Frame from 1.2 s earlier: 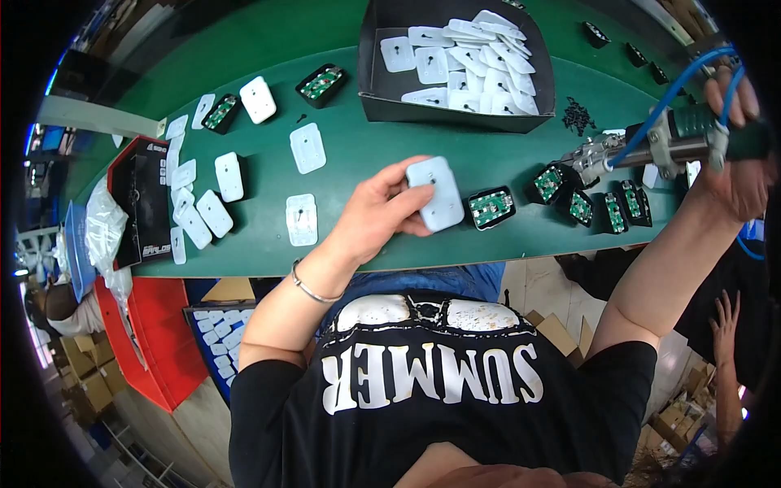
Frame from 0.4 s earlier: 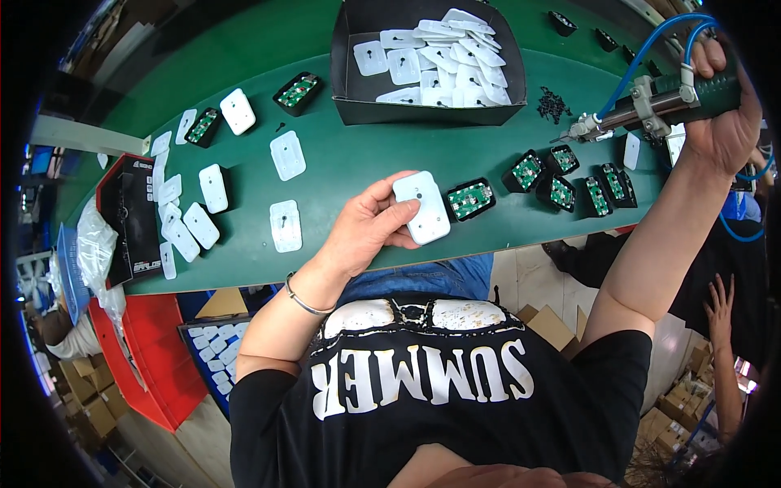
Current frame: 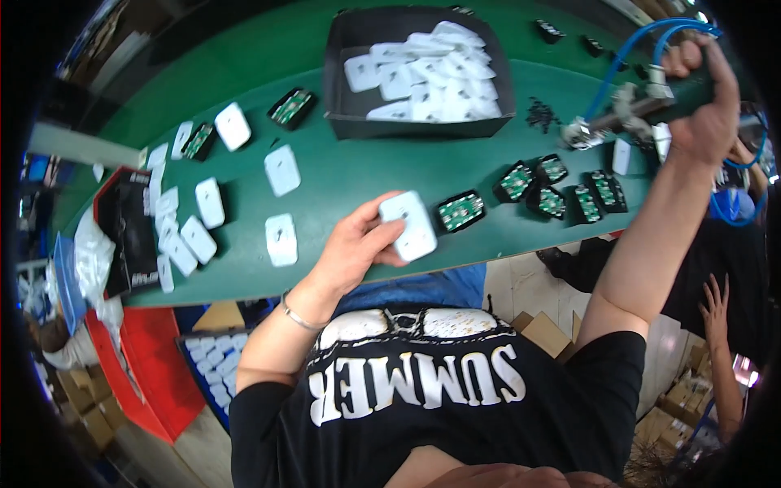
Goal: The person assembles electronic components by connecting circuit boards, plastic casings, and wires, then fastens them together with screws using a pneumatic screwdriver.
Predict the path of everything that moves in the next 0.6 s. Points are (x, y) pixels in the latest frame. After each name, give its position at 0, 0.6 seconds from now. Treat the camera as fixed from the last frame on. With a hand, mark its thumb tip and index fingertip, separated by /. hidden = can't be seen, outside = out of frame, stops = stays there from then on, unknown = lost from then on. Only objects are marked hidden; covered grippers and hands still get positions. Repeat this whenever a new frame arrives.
black casing with white cover: (409, 226) (388, 233)
green pneumatic screwdriver: (653, 107) (672, 82)
left hand: (404, 224)/(406, 198) (388, 233)/(391, 207)
right hand: (718, 61)/(698, 43) (702, 38)/(681, 38)

